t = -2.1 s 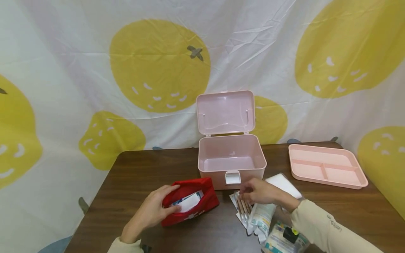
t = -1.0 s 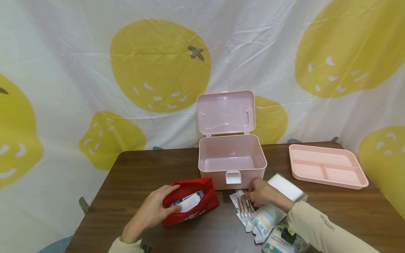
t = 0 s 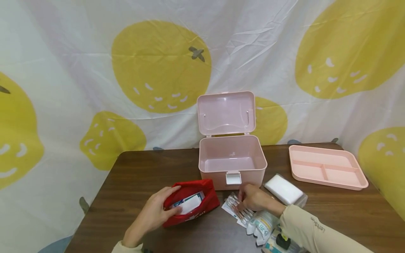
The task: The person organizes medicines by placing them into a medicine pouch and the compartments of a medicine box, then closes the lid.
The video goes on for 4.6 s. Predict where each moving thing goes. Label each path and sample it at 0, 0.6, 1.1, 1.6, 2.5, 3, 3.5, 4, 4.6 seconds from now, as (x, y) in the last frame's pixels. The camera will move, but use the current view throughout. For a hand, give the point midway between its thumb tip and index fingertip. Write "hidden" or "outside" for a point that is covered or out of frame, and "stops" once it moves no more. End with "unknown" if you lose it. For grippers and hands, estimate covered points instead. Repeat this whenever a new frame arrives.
clear pack of iodine swabs: (239, 208) (235, 208) (232, 207) (227, 200) (205, 185) (192, 188) (183, 199) (182, 202) (182, 205)
right hand: (239, 202) (236, 201) (234, 202) (229, 197) (205, 182) (193, 185) (188, 193) (187, 195) (192, 198)

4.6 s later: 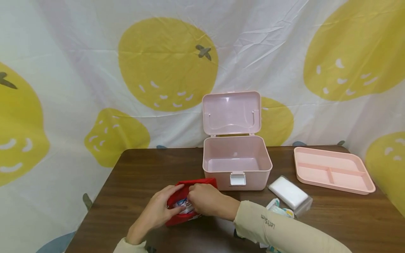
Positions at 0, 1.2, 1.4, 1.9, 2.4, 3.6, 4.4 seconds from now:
right hand: (196, 198) (193, 194) (196, 191) (216, 186) (231, 188) (240, 202) (237, 204)

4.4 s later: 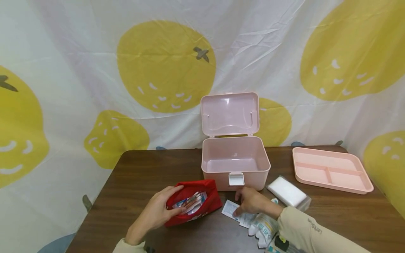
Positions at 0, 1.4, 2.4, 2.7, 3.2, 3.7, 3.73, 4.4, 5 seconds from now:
long white wipe sachet: (237, 212) (231, 212) (229, 203) (227, 198) (219, 192) (204, 188) (203, 188) (191, 189) (185, 199)
right hand: (236, 205) (232, 204) (229, 195) (226, 190) (218, 184) (204, 179) (203, 179) (191, 183) (188, 190)

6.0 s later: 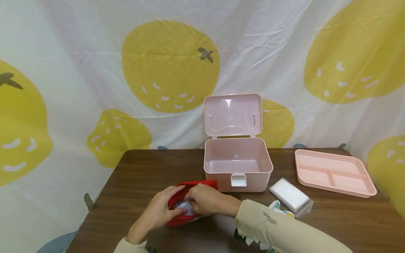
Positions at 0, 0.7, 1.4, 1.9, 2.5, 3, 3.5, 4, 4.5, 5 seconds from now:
long white wipe sachet: (185, 208) (182, 206) (183, 207) (185, 207) (192, 205) stops
right hand: (191, 200) (194, 204) (193, 202) (197, 204) (205, 194) (229, 198) (241, 212) (243, 216) (243, 220) (245, 224)

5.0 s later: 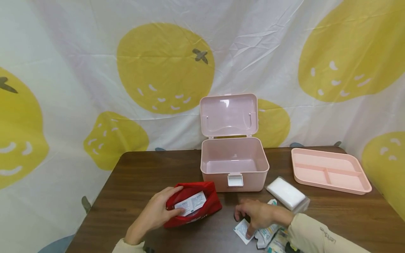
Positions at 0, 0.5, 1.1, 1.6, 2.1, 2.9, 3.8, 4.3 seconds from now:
small square wipe sachet: (244, 231) (244, 231) (241, 229) (238, 223) (236, 210) (211, 195) (191, 204) (192, 203)
right hand: (243, 224) (244, 224) (240, 219) (238, 213) (238, 201) (215, 188) (196, 195) (196, 195)

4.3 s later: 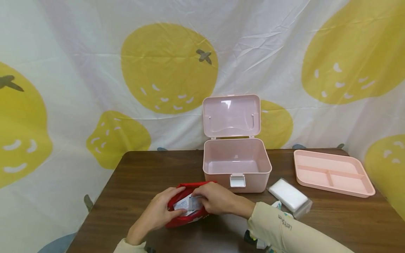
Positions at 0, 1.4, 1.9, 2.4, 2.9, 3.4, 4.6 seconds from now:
left hand: (190, 195) (181, 202) (181, 201) (181, 202) (180, 202) (178, 199) (180, 197)
right hand: (198, 195) (194, 201) (180, 217) (180, 212) (178, 210) (180, 209) (185, 206)

